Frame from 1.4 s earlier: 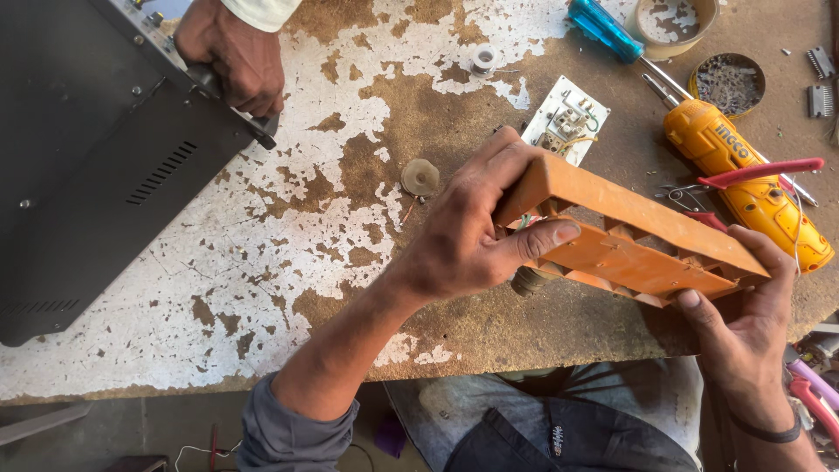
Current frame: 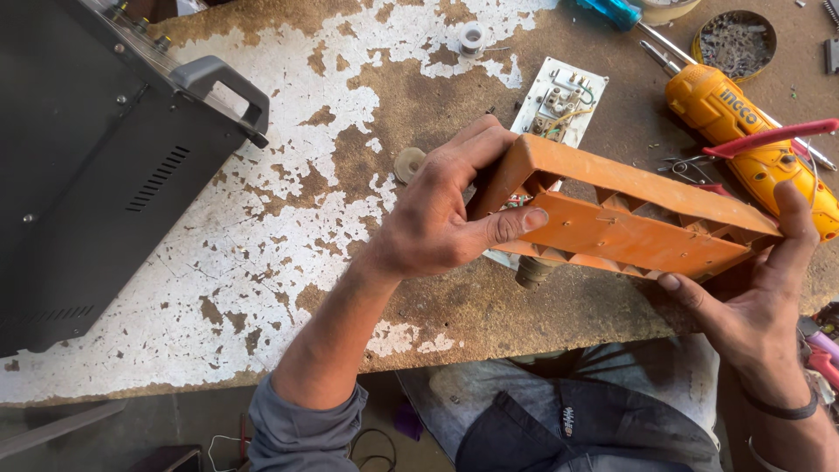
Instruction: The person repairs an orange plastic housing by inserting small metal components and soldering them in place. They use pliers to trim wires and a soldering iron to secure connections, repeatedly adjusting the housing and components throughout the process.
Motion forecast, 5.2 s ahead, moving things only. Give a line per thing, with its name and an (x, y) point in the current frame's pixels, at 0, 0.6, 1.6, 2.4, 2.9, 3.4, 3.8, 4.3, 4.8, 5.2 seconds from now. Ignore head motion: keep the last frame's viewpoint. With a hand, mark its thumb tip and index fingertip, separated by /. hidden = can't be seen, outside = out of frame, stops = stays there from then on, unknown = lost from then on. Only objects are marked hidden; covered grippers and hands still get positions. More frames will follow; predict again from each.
orange plastic housing: (629, 220) (640, 194) (687, 195) (637, 166) (694, 203) (759, 222) (786, 220) (778, 213) (768, 196) (772, 195)
left hand: (542, 227)/(537, 177) (534, 182)/(516, 162) (583, 159)/(577, 116) (542, 150)/(521, 127) (583, 218)/(561, 168) (632, 265)/(629, 227) (637, 260)/(633, 243) (636, 271)/(625, 261) (631, 262)/(619, 255) (634, 265)/(621, 255)
right hand: (660, 281)/(773, 196) outside (807, 279)/(810, 247) (640, 240)/(648, 238) (663, 283)/(666, 267) (651, 258)/(649, 246) (652, 254)/(647, 237) (655, 265)/(630, 259) (659, 249)/(631, 245) (657, 255)/(634, 249)

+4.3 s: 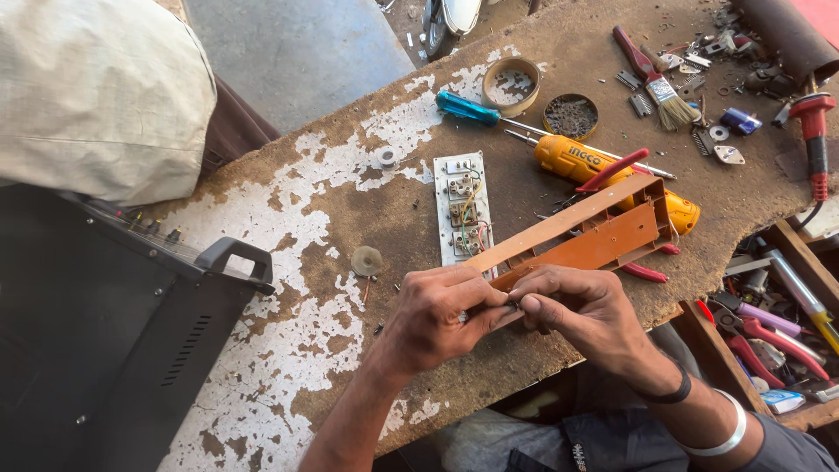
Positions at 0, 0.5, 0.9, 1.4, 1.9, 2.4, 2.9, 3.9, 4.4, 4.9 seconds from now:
orange plastic housing: (574, 244) (559, 235) (558, 234) (553, 234) (546, 238) (511, 257) (500, 251) (545, 228) stops
small metal component: (513, 303) (511, 297) (512, 300) (510, 298) (501, 293) (535, 273) (528, 288) (508, 333) (501, 352) (489, 368)
left hand: (513, 313)/(501, 308) (507, 307)/(495, 304) (507, 309)/(494, 305) (505, 306)/(491, 303) (503, 300)/(488, 296) (528, 285)/(516, 267) (532, 284)/(526, 288) (503, 352)/(494, 343) (498, 363)/(479, 347) (483, 382)/(476, 372)
right hand: (529, 303)/(515, 303) (531, 289)/(515, 291) (532, 293)/(518, 293) (528, 302)/(518, 292) (512, 303)/(513, 283) (552, 276)/(547, 272) (558, 263)/(561, 272) (521, 335)/(516, 325) (521, 357)/(524, 344) (507, 373)/(507, 357)

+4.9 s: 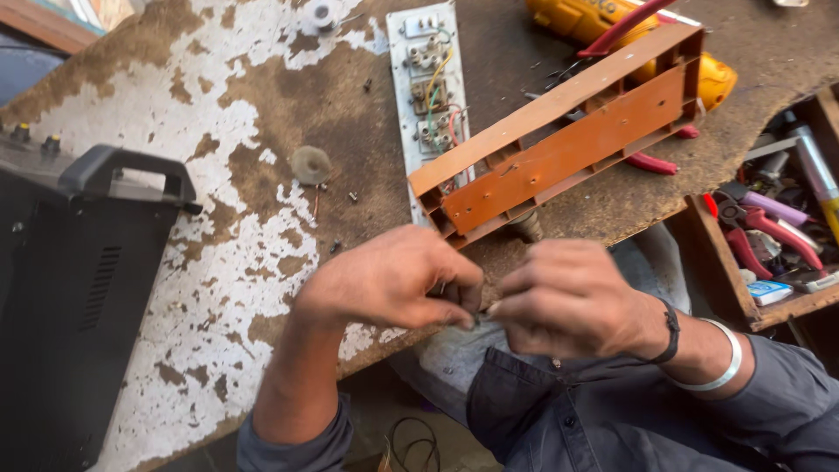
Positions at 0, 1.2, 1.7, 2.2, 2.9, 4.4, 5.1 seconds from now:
small metal component: (480, 316) (486, 221) (482, 222) (487, 226) (486, 238) (584, 339) (580, 344)
left hand: (472, 331)/(464, 319) (482, 239)/(476, 221) (476, 231)/(467, 222) (478, 221)/(469, 221) (478, 226)/(472, 225) (585, 347)/(571, 339) (578, 348)/(567, 343)
right hand: (501, 322)/(502, 306) (488, 217)/(497, 211) (491, 223)/(496, 211) (497, 226)/(503, 216) (499, 242)/(506, 235) (589, 336)/(595, 327) (586, 340)/(593, 329)

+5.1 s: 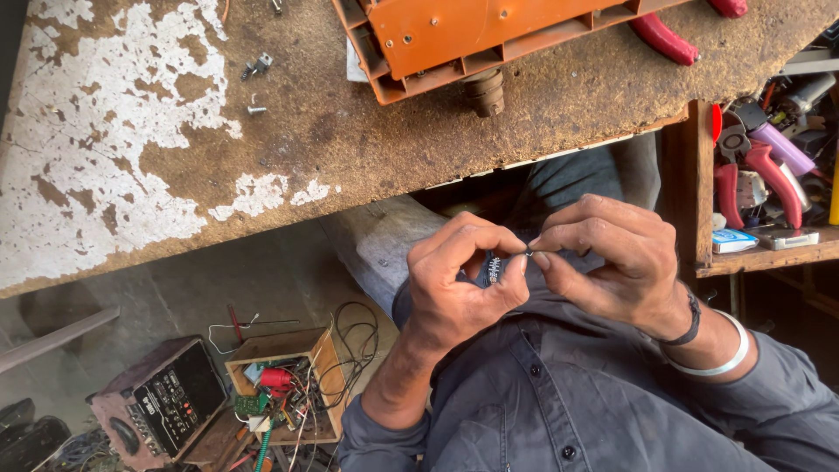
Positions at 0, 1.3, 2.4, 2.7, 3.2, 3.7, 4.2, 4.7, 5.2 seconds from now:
red-handled long-nose pliers: (659, 29) (659, 29) (737, 68) (752, 89) (638, 264) (582, 254) (584, 260) (579, 269) (576, 269)
small metal component: (528, 252) hidden hidden hidden (569, 212) (579, 221) (566, 216) (559, 217) (560, 223)
left hand: (525, 255)/(513, 247) (536, 254)/(530, 244) (550, 220)/(540, 217) (551, 222)/(550, 219) (560, 214)/(558, 209) (571, 235)/(563, 221) (563, 232)/(553, 222) (553, 229)/(545, 220) (552, 235)/(542, 227)
right hand: (537, 250)/(547, 238) (628, 240)/(636, 220) (720, 143)/(813, 59) (738, 142)/(807, 85) (589, 330)/(572, 293) (556, 288)/(570, 206) (563, 277)/(558, 227) (569, 315)/(558, 302) (551, 296)/(539, 264)

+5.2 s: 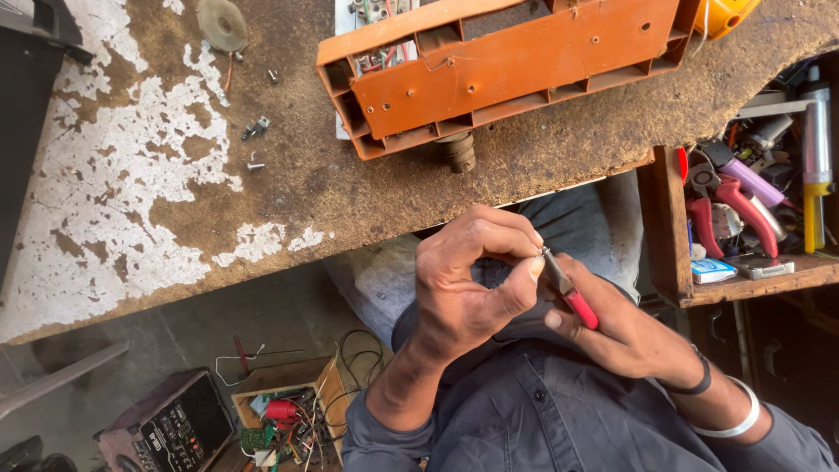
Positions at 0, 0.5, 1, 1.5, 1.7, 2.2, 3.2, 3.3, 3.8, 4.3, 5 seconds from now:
red-handled long-nose pliers: (569, 291) (569, 278) (554, 278) (540, 286) (551, 276) (560, 281) (569, 266) (559, 260) (605, 223) (660, 222) (754, 220)
small metal component: (544, 250) (532, 250) (509, 239) hidden hidden hidden hidden hidden hidden hidden hidden
left hand: (538, 262)/(528, 255) (530, 256)/(516, 248) (509, 250)/(520, 232) (493, 230)/(517, 222) (505, 230)/(513, 207) (495, 222)/(495, 210) (514, 200)/(513, 197) (505, 201)/(500, 196) (329, 82)/(317, 83) (358, 67)/(353, 53) (344, 54)/(345, 44)
right hand: (545, 318)/(533, 287) (551, 287)/(555, 252) (543, 298)/(535, 268) (531, 326)/(522, 300) (537, 307)/(529, 284) (545, 315)/(537, 293) (548, 309)/(541, 279) (548, 306)/(540, 274) (593, 278)/(576, 196) (755, 217)/(769, 171) (820, 120)/(792, 111)

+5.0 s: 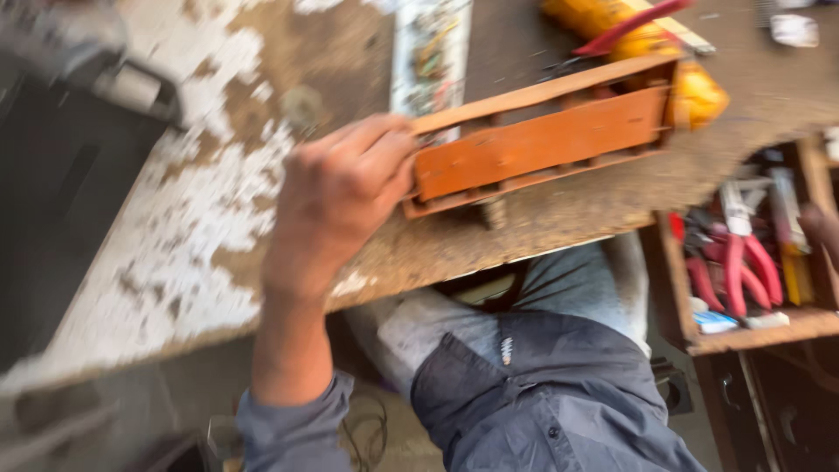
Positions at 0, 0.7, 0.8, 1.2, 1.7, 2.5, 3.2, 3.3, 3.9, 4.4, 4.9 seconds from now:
red and black soldering iron: hidden hidden hidden (656, 238) (497, 234) (482, 223) (467, 220) (472, 218) (468, 219) (471, 216) (463, 215)
left hand: (408, 146)/(410, 139) (420, 171)/(419, 158) (414, 170)/(413, 156) (408, 156)/(406, 148) (414, 159)/(409, 149) (412, 156)/(405, 147) (411, 154)/(402, 147) (410, 155)/(401, 148) (409, 156)/(399, 152) (409, 154)/(399, 150) (396, 162)/(377, 108)

